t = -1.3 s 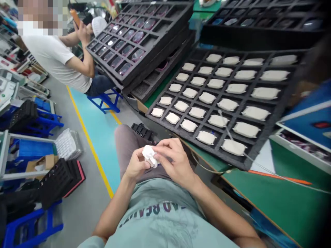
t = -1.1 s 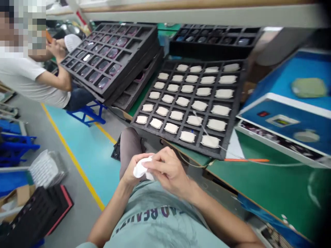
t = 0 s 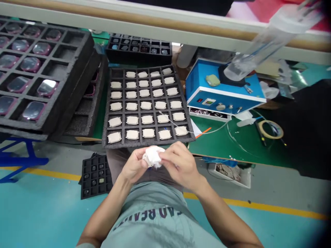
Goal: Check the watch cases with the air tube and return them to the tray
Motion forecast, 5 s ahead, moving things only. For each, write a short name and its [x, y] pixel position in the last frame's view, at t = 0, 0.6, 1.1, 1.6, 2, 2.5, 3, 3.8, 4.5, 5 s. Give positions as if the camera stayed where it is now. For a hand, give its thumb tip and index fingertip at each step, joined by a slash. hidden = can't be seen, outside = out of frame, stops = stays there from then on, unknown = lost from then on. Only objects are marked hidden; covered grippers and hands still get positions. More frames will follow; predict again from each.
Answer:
white wiping cloth: [154, 156] [190, 141] [185, 133] [182, 131] [193, 120] [204, 131] [231, 126] [226, 131] stops
cream watch case: [146, 159] [166, 152] [185, 136] [173, 136] [173, 139] [175, 134] [179, 123] [160, 115] [122, 74] hidden
left hand: [150, 164]/[158, 148] [161, 158]/[170, 144] [186, 139]/[181, 136] [176, 138]/[172, 138] [174, 141]/[171, 141] [176, 136]/[172, 136] [183, 126]/[172, 125] [151, 124]/[154, 125] [100, 144]/[96, 145] [98, 135]/[100, 135]
right hand: [161, 158]/[155, 158] [198, 142]/[195, 142] [187, 141]/[185, 135] [186, 132]/[182, 132] [194, 122]/[192, 118] [209, 127]/[208, 125] [251, 122]/[241, 121] [152, 117]/[151, 107] [124, 77]/[121, 69] [186, 124]/[186, 123]

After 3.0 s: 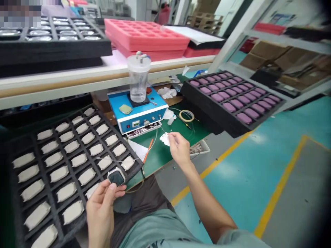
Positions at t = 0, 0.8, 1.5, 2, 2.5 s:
cream watch case: [116, 178] [85, 194] [33, 152] hidden hidden
black foam tray of cream watch cases: [70, 162] [70, 162] [76, 175] [77, 170] [72, 177]
left hand: [118, 183]/[113, 182] [76, 215]/[91, 201] outside outside outside
right hand: [170, 136]/[166, 135] [68, 213]/[70, 192] [38, 155]/[30, 147] [130, 164]/[133, 159] [145, 174]/[145, 176]

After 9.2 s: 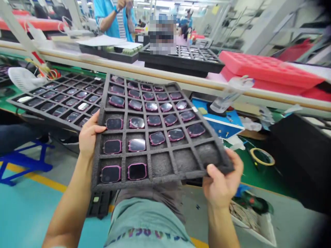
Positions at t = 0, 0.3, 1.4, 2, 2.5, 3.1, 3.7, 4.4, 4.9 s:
black foam tray of purple watch cases: [153, 124] [147, 131] [160, 122] [157, 118] stops
clear air tube: hidden hidden hidden [211, 147] [216, 150] [215, 138] [212, 135] stops
purple watch case: [196, 130] [196, 130] [196, 130] [196, 130] [196, 130] [198, 97] [194, 97] [191, 101] [190, 104]
left hand: [106, 128]/[109, 108] [107, 132]/[108, 113] [137, 116]/[140, 113] [169, 145]/[170, 149] [174, 141]/[175, 140] [180, 124]/[182, 124] [186, 124]/[185, 123] stops
right hand: [207, 165]/[223, 150] [195, 176]/[206, 167] [174, 157]/[188, 145] [199, 149]/[197, 151] [205, 157]/[196, 165] [196, 123]/[194, 123] [192, 125]/[190, 122] stops

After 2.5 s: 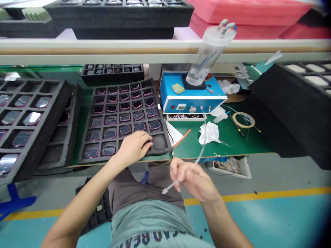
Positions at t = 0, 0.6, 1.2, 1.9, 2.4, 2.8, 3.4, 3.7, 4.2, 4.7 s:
clear air tube: [200, 157] [196, 130] [192, 128] [193, 126] stops
left hand: [152, 144]/[153, 141] [154, 120]/[157, 118] [160, 119]/[159, 116] stops
right hand: [188, 173]/[180, 184] [171, 115]/[169, 114] [167, 119]/[164, 116] [168, 118]/[166, 116] [167, 119]/[165, 116] [167, 117]/[164, 115] stops

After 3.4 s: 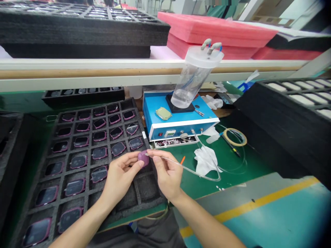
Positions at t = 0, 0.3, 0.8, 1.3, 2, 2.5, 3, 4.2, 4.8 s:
clear air tube: [195, 173] [196, 174] [196, 174] [196, 174] [197, 178] [210, 178] [199, 180] [194, 179] [194, 178]
purple watch case: [143, 158] [143, 159] [143, 159] [143, 159] [143, 161] [149, 192] stops
purple watch case: [136, 143] [136, 143] [136, 143] [136, 143] [136, 143] [137, 145] [143, 158] stops
left hand: [146, 161]/[144, 154] [146, 161]/[144, 154] [146, 162]/[144, 154] [146, 161]/[144, 155] [143, 159]/[143, 153] [139, 158]/[142, 156] [148, 162]/[145, 154] [148, 165]/[148, 155] [146, 162]/[146, 154]
right hand: [155, 156]/[150, 154] [155, 156]/[150, 153] [155, 157]/[150, 154] [155, 157]/[150, 154] [156, 158]/[152, 155] [169, 155]/[165, 152] [156, 160]/[151, 156] [158, 161]/[153, 157] [155, 160]/[150, 157]

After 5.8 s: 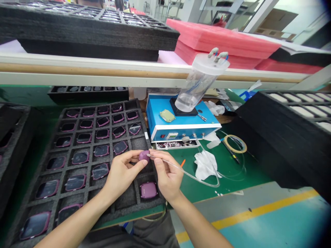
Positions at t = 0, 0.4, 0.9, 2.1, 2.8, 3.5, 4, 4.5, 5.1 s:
clear air tube: [195, 178] [196, 178] [197, 179] [207, 182] [199, 182] [197, 182] [196, 181] [196, 180] [198, 176]
purple watch case: [144, 156] [144, 156] [145, 156] [147, 168] stops
purple watch case: [134, 130] [134, 130] [134, 130] [136, 131] [147, 156] [146, 157] [146, 156] [146, 154] [150, 150]
left hand: [149, 160]/[148, 154] [149, 160]/[148, 154] [149, 161]/[148, 154] [138, 136]/[138, 134] [154, 159]/[153, 150] [153, 161]/[153, 150] [151, 160]/[152, 150] [152, 158]/[152, 149] [156, 154]/[148, 145]
right hand: [157, 160]/[152, 156] [157, 160]/[151, 156] [157, 160]/[151, 157] [170, 160]/[165, 157] [161, 161]/[157, 157] [161, 161]/[156, 157] [160, 161]/[155, 158] [158, 160]/[153, 156] [159, 154]/[154, 151]

